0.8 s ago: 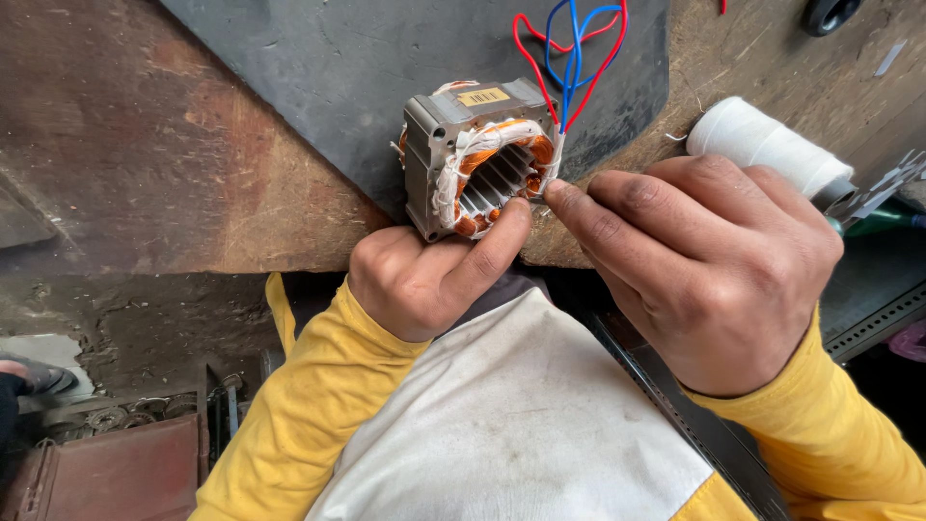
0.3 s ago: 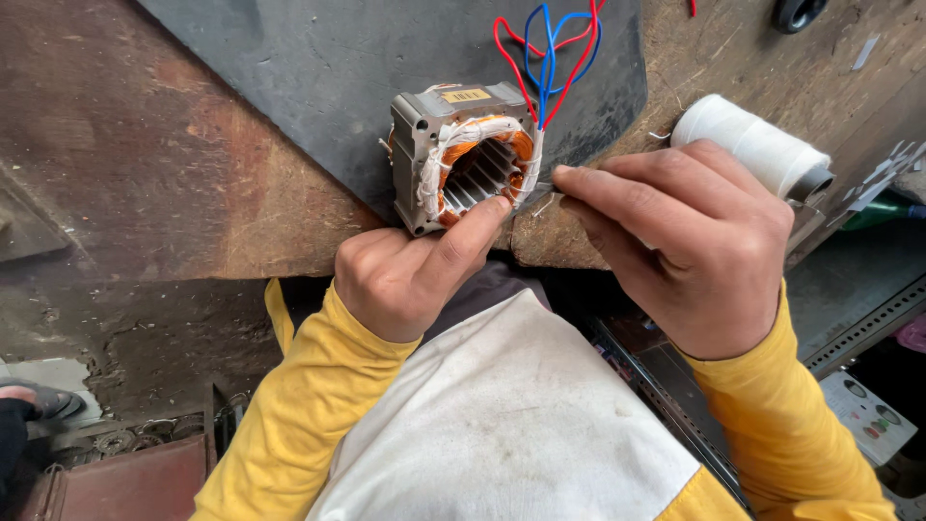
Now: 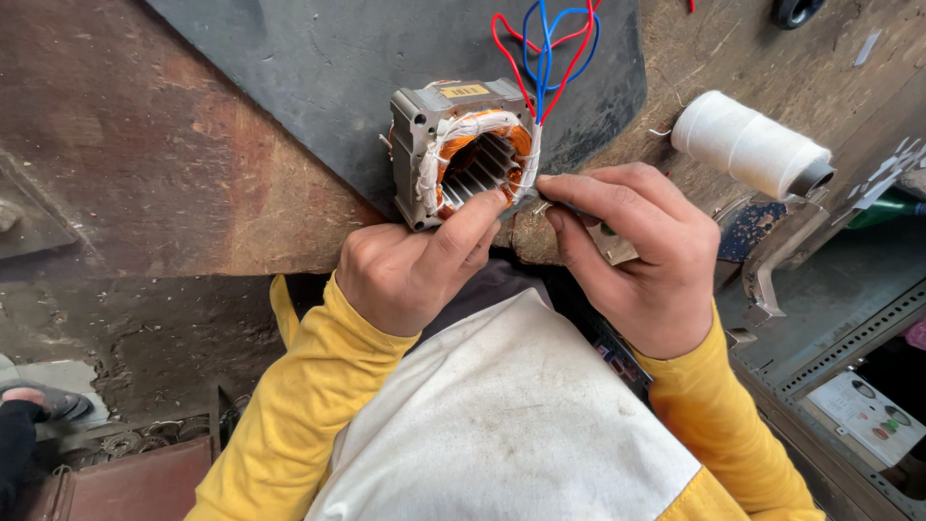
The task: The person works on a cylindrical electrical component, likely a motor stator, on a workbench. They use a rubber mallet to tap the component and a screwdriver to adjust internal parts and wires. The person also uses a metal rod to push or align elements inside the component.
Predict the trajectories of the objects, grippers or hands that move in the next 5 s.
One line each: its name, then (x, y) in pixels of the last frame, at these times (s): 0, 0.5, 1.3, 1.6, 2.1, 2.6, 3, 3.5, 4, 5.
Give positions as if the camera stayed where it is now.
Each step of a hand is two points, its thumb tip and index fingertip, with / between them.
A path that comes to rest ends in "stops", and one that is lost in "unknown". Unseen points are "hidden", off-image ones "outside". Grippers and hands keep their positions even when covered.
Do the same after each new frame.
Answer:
motor stator with copper windings and wires: (463, 153) (463, 156) (460, 143) (453, 147) (438, 141) (448, 126) (441, 138) (459, 142) (457, 143) (441, 152)
green-handled screwdriver: (576, 211) (575, 213) (604, 181) (588, 180) (595, 163) (638, 180) (818, 166) (649, 128) (605, 144) (752, 120)
left hand: (486, 224)/(491, 189) (487, 225)/(492, 191) (483, 218)/(497, 179) (479, 215)/(491, 178) (476, 222)/(456, 168) (468, 221)/(472, 151) (473, 218)/(440, 157) (489, 206)/(465, 187) (484, 194)/(462, 171) (481, 214)/(461, 172)
right hand: (558, 216)/(551, 181) (553, 217)/(545, 183) (579, 171)/(585, 147) (573, 157)/(583, 138) (579, 166)/(613, 125) (657, 212)/(658, 164) (857, 203)/(813, 151) (601, 155)/(584, 131) (563, 165)/(541, 139) (742, 127)/(752, 105)

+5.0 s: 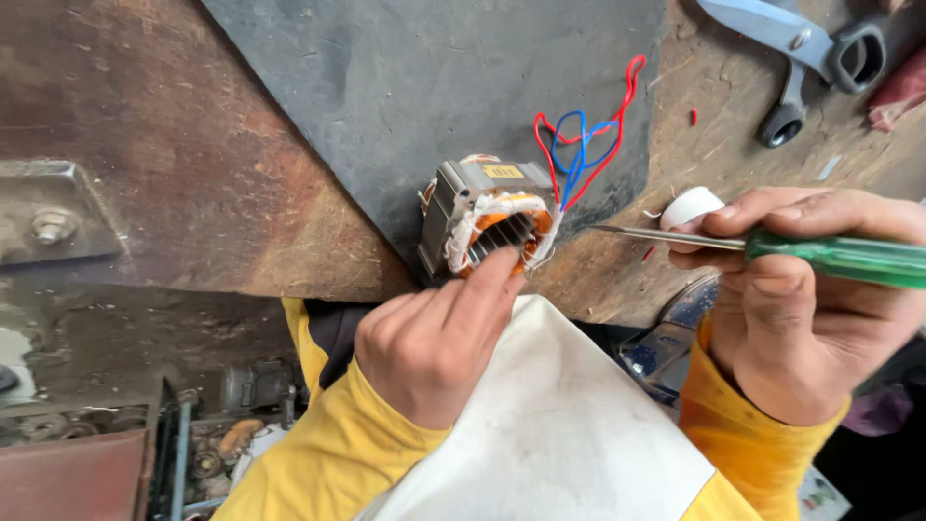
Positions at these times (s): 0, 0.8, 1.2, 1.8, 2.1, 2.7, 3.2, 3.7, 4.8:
motor stator with copper windings and wires: (488, 220) (543, 236) (540, 211) (524, 197) (516, 210) (525, 221) (479, 203) (531, 243) (499, 194)
green-handled screwdriver: (781, 249) (650, 336) (670, 336) (681, 304) (681, 288) (669, 309) (661, 296) (622, 254) (669, 213)
left hand: (515, 280)/(505, 242) (532, 265)/(534, 232) (540, 236)/(539, 215) (517, 249)/(517, 220) (524, 264)/(518, 237) (537, 265)/(535, 251) (464, 214)/(488, 218) (494, 304)/(505, 298) (495, 256)/(520, 241)
right hand: (772, 255)/(782, 234) (641, 333)/(634, 296) (647, 312)/(646, 289) (665, 284)/(663, 257) (659, 266)/(649, 252) (652, 288)/(649, 277) (634, 271)/(665, 276) (621, 257)/(626, 234) (537, 278)/(505, 232)

